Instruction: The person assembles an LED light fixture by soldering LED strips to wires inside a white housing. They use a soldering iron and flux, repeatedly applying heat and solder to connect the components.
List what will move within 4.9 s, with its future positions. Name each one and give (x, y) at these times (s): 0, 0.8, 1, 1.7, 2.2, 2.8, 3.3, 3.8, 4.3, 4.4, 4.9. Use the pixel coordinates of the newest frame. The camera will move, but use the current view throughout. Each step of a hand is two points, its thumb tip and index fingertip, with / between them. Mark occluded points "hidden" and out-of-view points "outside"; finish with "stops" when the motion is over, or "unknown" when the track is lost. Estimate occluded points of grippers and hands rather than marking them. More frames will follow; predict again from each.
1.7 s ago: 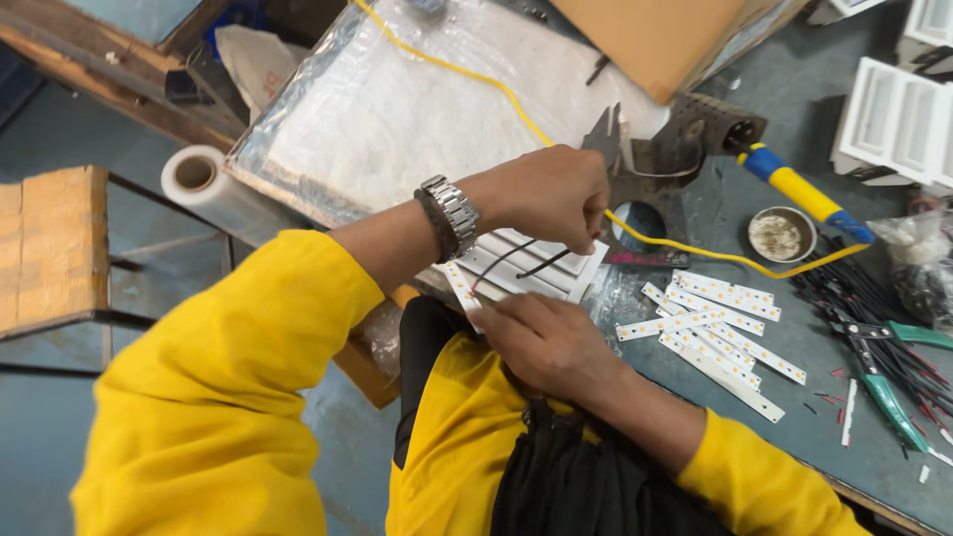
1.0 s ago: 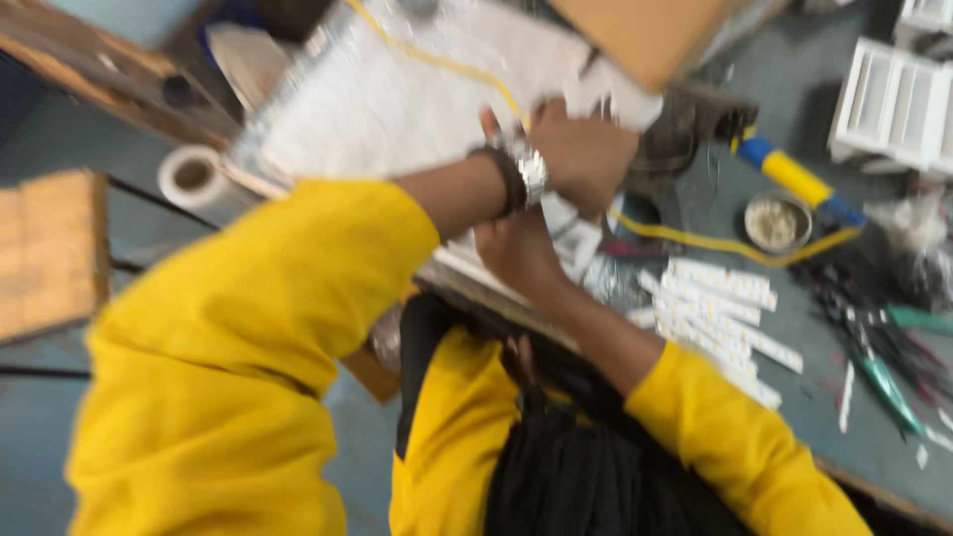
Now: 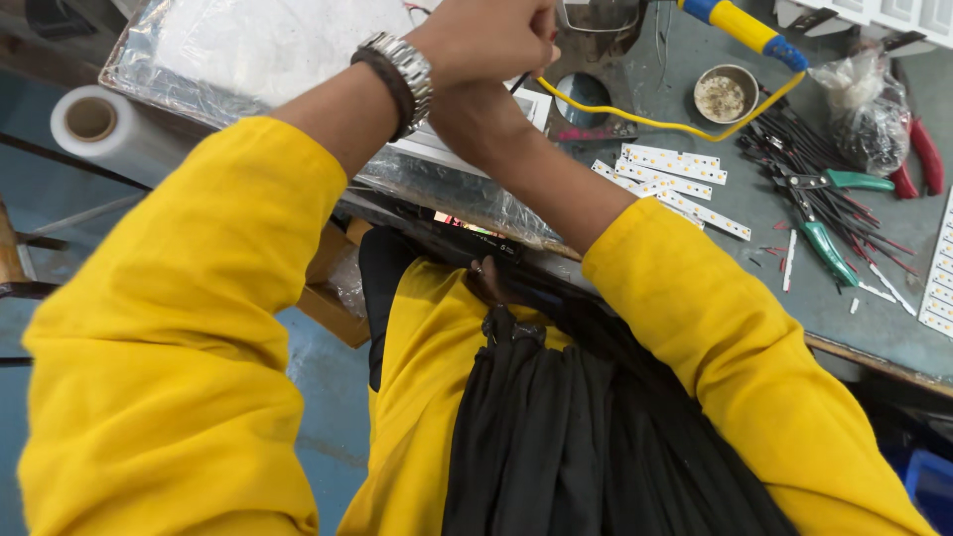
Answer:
white LED strip: (619, 192) (619, 192) (619, 192) (620, 198) (613, 205) (634, 200) (539, 173) (518, 145) (525, 147) stops
black wire with red tip: (520, 82) (491, 163) (511, 175) (514, 188) (476, 151) hidden hidden (454, 145) (458, 149) stops
left hand: (556, 54)/(540, 45) (506, 163)/(512, 153) (525, 181)/(525, 167) (528, 195)/(523, 189) (526, 200)/(522, 191) (504, 185)/(500, 175) (478, 187)/(475, 172) (479, 193)/(477, 174) (489, 190)/(487, 178) stops
right hand: (396, 50)/(373, 1) (591, 194)/(566, 182) (605, 206)/(581, 194) (666, 201)/(657, 181) (636, 221)/(620, 193) (668, 220)/(659, 193) (564, 196)/(560, 163) (530, 175)/(523, 136) (529, 179)/(523, 134) stops

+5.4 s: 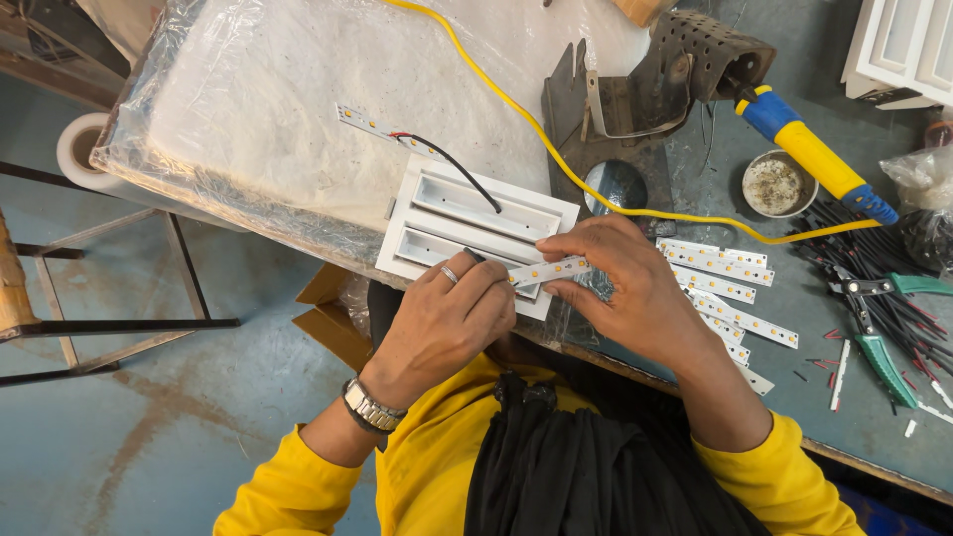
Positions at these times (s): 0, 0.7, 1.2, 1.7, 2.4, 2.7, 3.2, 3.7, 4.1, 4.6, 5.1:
yellow and blue soldering iron: (800, 141) (800, 141) (804, 136) (850, 166) (935, 268) (938, 276) (844, 391) (754, 369) (731, 367) (723, 380) (736, 373)
right hand: (548, 290)/(545, 247) (758, 236)/(799, 188) (743, 108)/(774, 77) (799, 128)/(815, 118) (940, 245)/(900, 237) (919, 252)/(889, 240) (767, 368)/(772, 327) (684, 341)/(694, 315) (665, 335)/(667, 312) (657, 348)/(657, 327) (665, 342)/(667, 318)

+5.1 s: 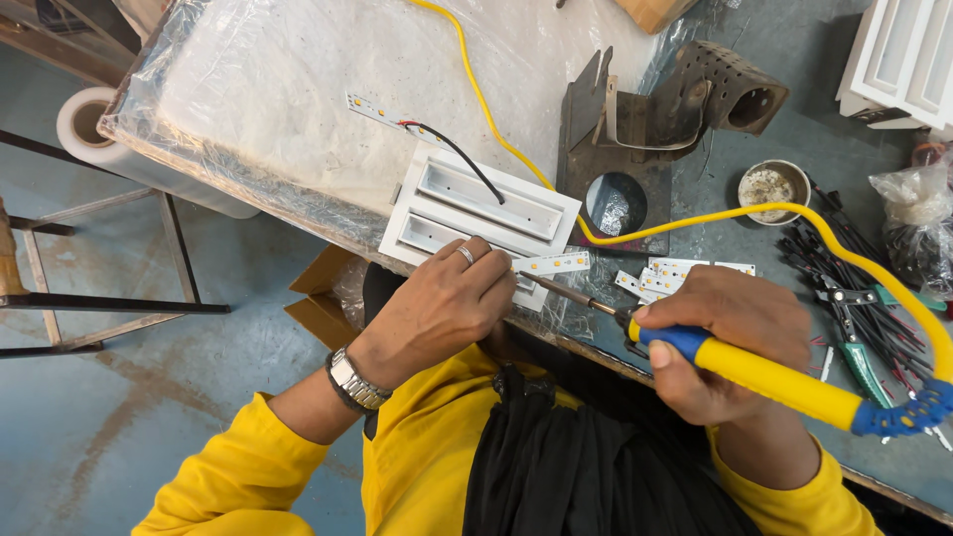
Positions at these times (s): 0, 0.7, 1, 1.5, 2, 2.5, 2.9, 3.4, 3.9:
yellow and blue soldering iron: (718, 356) (725, 360) (821, 334) (885, 224) (834, 195) (834, 193) (833, 195) (948, 245) (926, 347)
white LED strip: (548, 264) (547, 268) (544, 269) (527, 272) (527, 271) (528, 271) (529, 270) (541, 263) (555, 256)
left hand: (501, 302)/(495, 290) (497, 311)/(491, 296) (492, 308)/(488, 294) (477, 304)/(482, 290) (480, 302)/(480, 289) (483, 303)/(483, 288) (485, 298)/(482, 286) (493, 288)/(485, 280) (513, 269)/(500, 264)
right hand: (654, 334)/(656, 311) (657, 335)/(658, 314) (758, 320)/(747, 290) (835, 210)/(839, 197) (792, 187)/(794, 175) (790, 186)/(791, 174) (790, 187)/(790, 175) (896, 233)/(880, 221) (879, 346)/(855, 328)

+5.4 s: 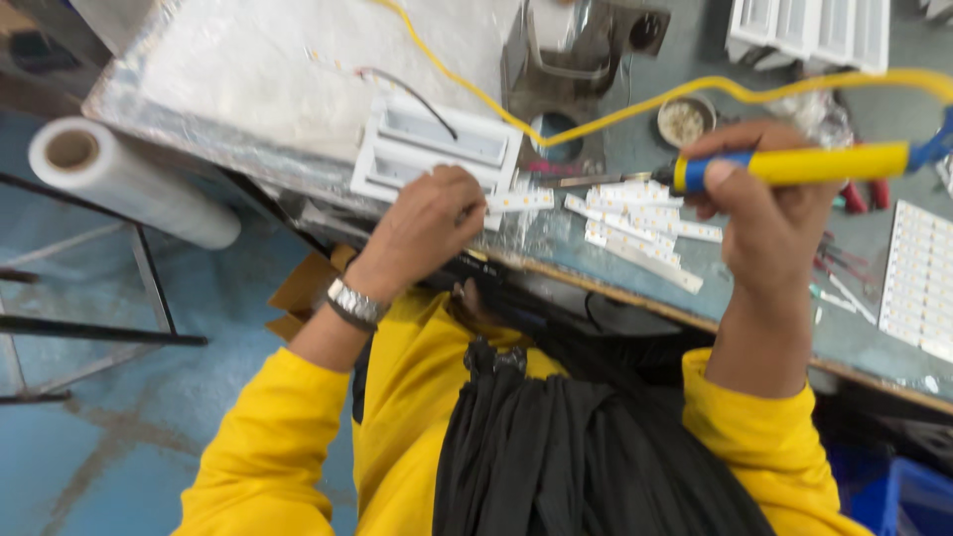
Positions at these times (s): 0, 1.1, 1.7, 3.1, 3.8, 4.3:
yellow and blue soldering iron: (762, 168) (723, 209) (670, 225) (683, 207) (672, 200) (679, 198)
right hand: (719, 163)/(702, 158) (675, 210)/(675, 199) (620, 224)/(616, 204) (635, 212)/(629, 194) (627, 204)/(619, 188) (633, 202)/(627, 187)

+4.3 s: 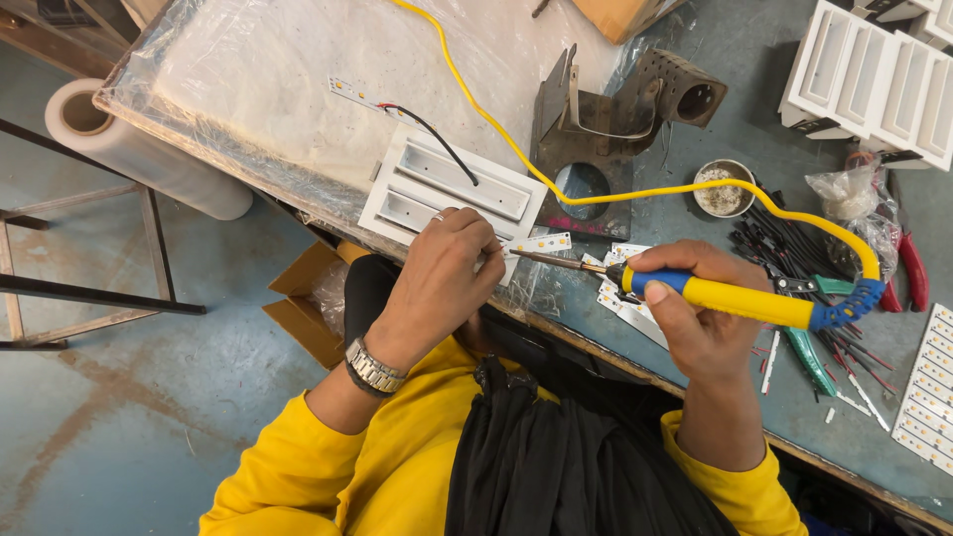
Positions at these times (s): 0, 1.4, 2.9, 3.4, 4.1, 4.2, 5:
yellow and blue soldering iron: (700, 292) (690, 292) (732, 245) (572, 213) (618, 215) (607, 212) (579, 248)
white LED strip: (536, 244) (537, 243) (498, 207) (508, 203) (528, 234) (531, 231) (527, 238)
left hand: (494, 253)/(486, 252) (496, 248)/(486, 251) (494, 197)/(488, 199) (508, 183)/(501, 190) (505, 240)/(501, 231) (501, 247)/(495, 238) (491, 249)/(492, 244)
right hand: (650, 286)/(647, 267) (638, 288)/(632, 267) (688, 239)/(725, 173) (499, 256)/(538, 187) (529, 252)/(611, 189) (523, 254)/(604, 186) (528, 259)/(552, 227)

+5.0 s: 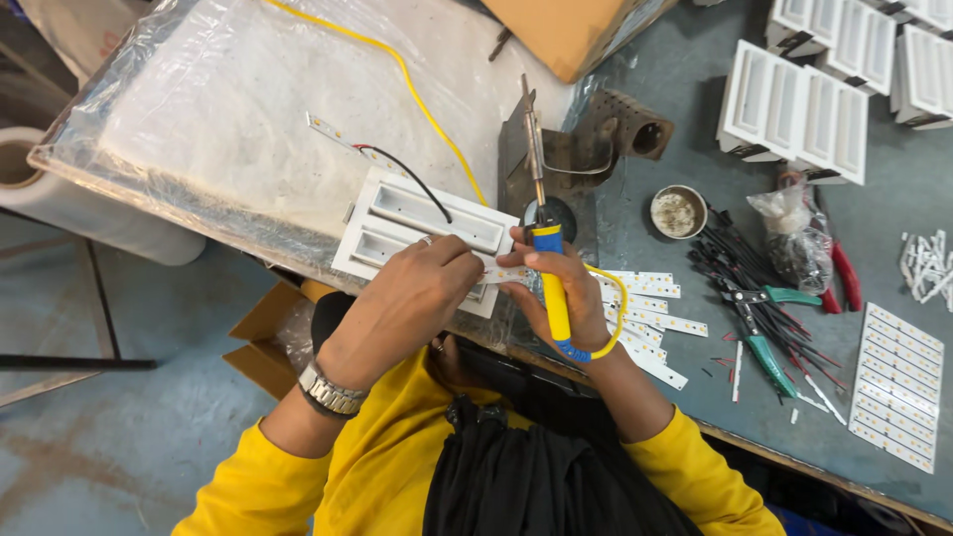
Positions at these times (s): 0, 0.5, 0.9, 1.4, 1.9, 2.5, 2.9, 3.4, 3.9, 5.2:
yellow and blue soldering iron: (552, 275) (557, 267) (551, 264) (548, 267) (543, 267) (705, 301) (762, 352) (670, 356) (647, 358) (627, 369)
white LED strip: (502, 270) (497, 277) (498, 279) (497, 281) (495, 283) (492, 282) (492, 283) (493, 285) (490, 288) (486, 291)
left hand: (468, 283)/(468, 278) (470, 280)/(471, 269) (472, 285)/(467, 280) (471, 285)/(469, 281) (469, 282)/(465, 280) (469, 282)/(461, 283) (468, 284)/(459, 283) (465, 288)/(456, 287) (463, 287)/(455, 285) (456, 294)/(449, 291)
right hand: (503, 289)/(526, 258) (504, 292)/(533, 257) (502, 290)/(527, 250) (501, 296)/(522, 253) (498, 295)/(517, 254) (689, 313)/(700, 261) (762, 352)/(753, 336) (631, 345)/(625, 322) (608, 349)/(602, 330) (591, 355)/(582, 339)

